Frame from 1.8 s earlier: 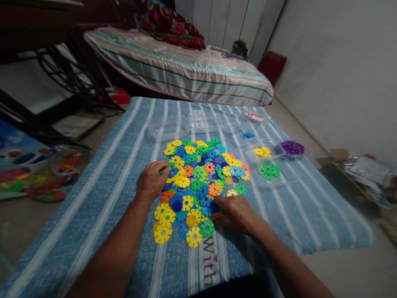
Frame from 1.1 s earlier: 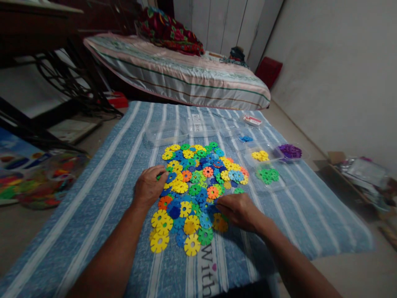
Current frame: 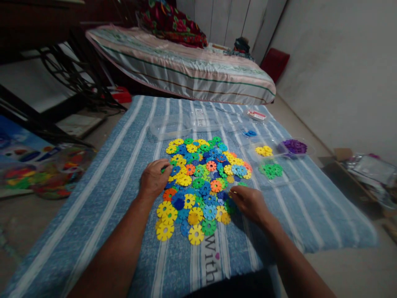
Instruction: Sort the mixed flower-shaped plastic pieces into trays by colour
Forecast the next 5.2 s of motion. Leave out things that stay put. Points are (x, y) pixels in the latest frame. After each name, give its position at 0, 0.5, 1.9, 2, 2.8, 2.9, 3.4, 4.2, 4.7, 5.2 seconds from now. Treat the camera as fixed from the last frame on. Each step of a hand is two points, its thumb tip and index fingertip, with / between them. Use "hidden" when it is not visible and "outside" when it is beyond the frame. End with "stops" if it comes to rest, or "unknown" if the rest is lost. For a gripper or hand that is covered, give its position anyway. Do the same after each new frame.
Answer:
right hand: (232, 193)/(230, 196) (224, 204)/(226, 197) (245, 167)/(244, 169) (240, 181)/(239, 184) (235, 212)/(232, 203) (235, 212)/(232, 203) (236, 211)/(232, 203) (180, 254)/(179, 236) (202, 188)/(200, 188) (154, 234)/(160, 233)

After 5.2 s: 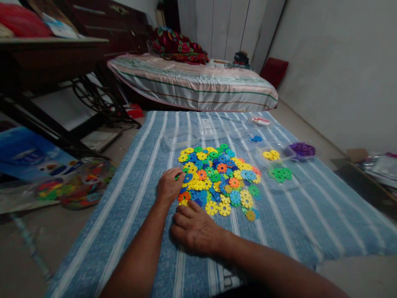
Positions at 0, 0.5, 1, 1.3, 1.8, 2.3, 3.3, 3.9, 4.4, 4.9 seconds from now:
yellow flower piece: hidden hidden hidden hidden hidden (213, 191) (269, 149) (273, 155) (273, 155) hidden
yellow flower piece: hidden hidden hidden hidden hidden hidden (228, 196) (224, 193) (221, 191) hidden
left hand: (183, 174)/(185, 174) (188, 175)/(187, 175) (196, 180)/(193, 174) (193, 179)/(192, 175) (198, 182)/(199, 176) (206, 182)/(208, 180) (191, 176)/(192, 177) (202, 191)/(200, 186) (201, 193)/(197, 191) (199, 186)/(194, 189)
right hand: (173, 236)/(178, 235) (208, 200)/(209, 199) (228, 182)/(226, 182) (234, 179)/(232, 180) (234, 179)/(233, 182) (212, 197)/(210, 187) (267, 150)/(264, 151) (218, 194)/(218, 188) (222, 189)/(222, 191) (267, 148)/(267, 147)

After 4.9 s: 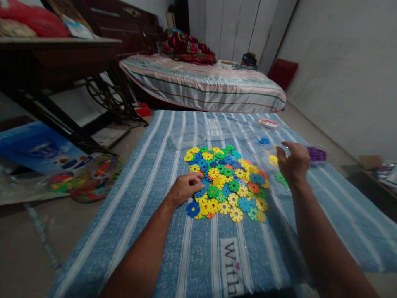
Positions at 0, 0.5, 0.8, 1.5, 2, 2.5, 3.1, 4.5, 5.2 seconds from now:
yellow flower piece: (233, 199) (233, 199) (233, 200) (239, 194) (278, 157) (280, 158) hidden hidden hidden
yellow flower piece: hidden hidden hidden hidden (262, 204) hidden hidden (263, 203) (280, 157)
left hand: (204, 186)/(199, 189) (201, 178)/(197, 182) (201, 178)/(199, 180) stops
right hand: (276, 150)/(276, 149) (231, 201)/(233, 194) (231, 202)/(230, 200) (241, 190)/(240, 194) (274, 159)/(272, 159) (241, 193)/(244, 188) (248, 186)/(247, 191) (261, 205)/(260, 201) (284, 157)/(284, 158)

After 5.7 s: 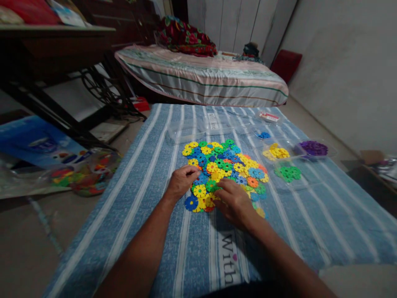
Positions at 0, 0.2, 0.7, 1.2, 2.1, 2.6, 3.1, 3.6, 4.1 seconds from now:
yellow flower piece: (200, 191) (199, 191) (233, 172) (267, 153) hidden hidden hidden hidden hidden
yellow flower piece: (211, 199) (211, 199) (211, 199) (211, 199) (204, 201) (200, 202) (238, 171) hidden hidden
right hand: (214, 199)/(213, 200) (199, 202)/(200, 193) (203, 193)/(201, 193) (261, 151)/(260, 156) (197, 211)/(197, 200) (196, 209)/(199, 208) (239, 169)/(240, 175) (230, 186)/(229, 185) (209, 213)/(210, 205)

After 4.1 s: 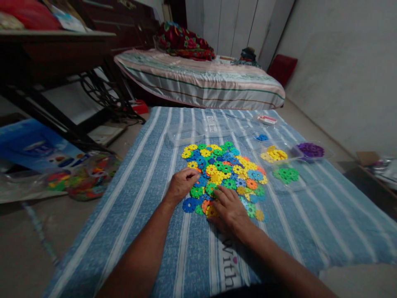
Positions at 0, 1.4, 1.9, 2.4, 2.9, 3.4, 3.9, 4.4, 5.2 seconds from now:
yellow flower piece: (232, 210) (232, 210) (231, 210) (233, 213) (274, 153) hidden hidden hidden hidden
right hand: (209, 216)/(210, 207) (234, 207)/(233, 200) (230, 216)/(228, 204) (232, 211)/(234, 216) (272, 158)/(270, 161) (240, 206)/(239, 201) (216, 212)/(218, 202) (224, 206)/(223, 208) (250, 192)/(249, 191)

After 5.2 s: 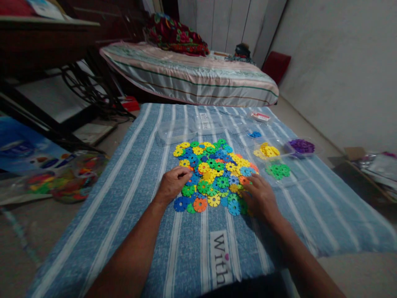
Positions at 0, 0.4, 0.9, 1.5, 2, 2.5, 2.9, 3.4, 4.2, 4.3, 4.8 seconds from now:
yellow flower piece: hidden hidden (243, 192) (245, 189) (273, 150) hidden hidden hidden hidden hidden hidden
yellow flower piece: hidden hidden hidden hidden hidden hidden hidden (252, 179) (264, 162) (276, 153) hidden
right hand: (242, 190)/(241, 188) (245, 195)/(247, 197) (241, 194)/(243, 194) (249, 190)/(245, 192) (270, 148)/(268, 148) (254, 177)/(256, 177) (255, 178)/(256, 179) (256, 178)/(253, 181) (266, 164)/(264, 168) (274, 152)/(273, 155) (238, 181)/(236, 185)

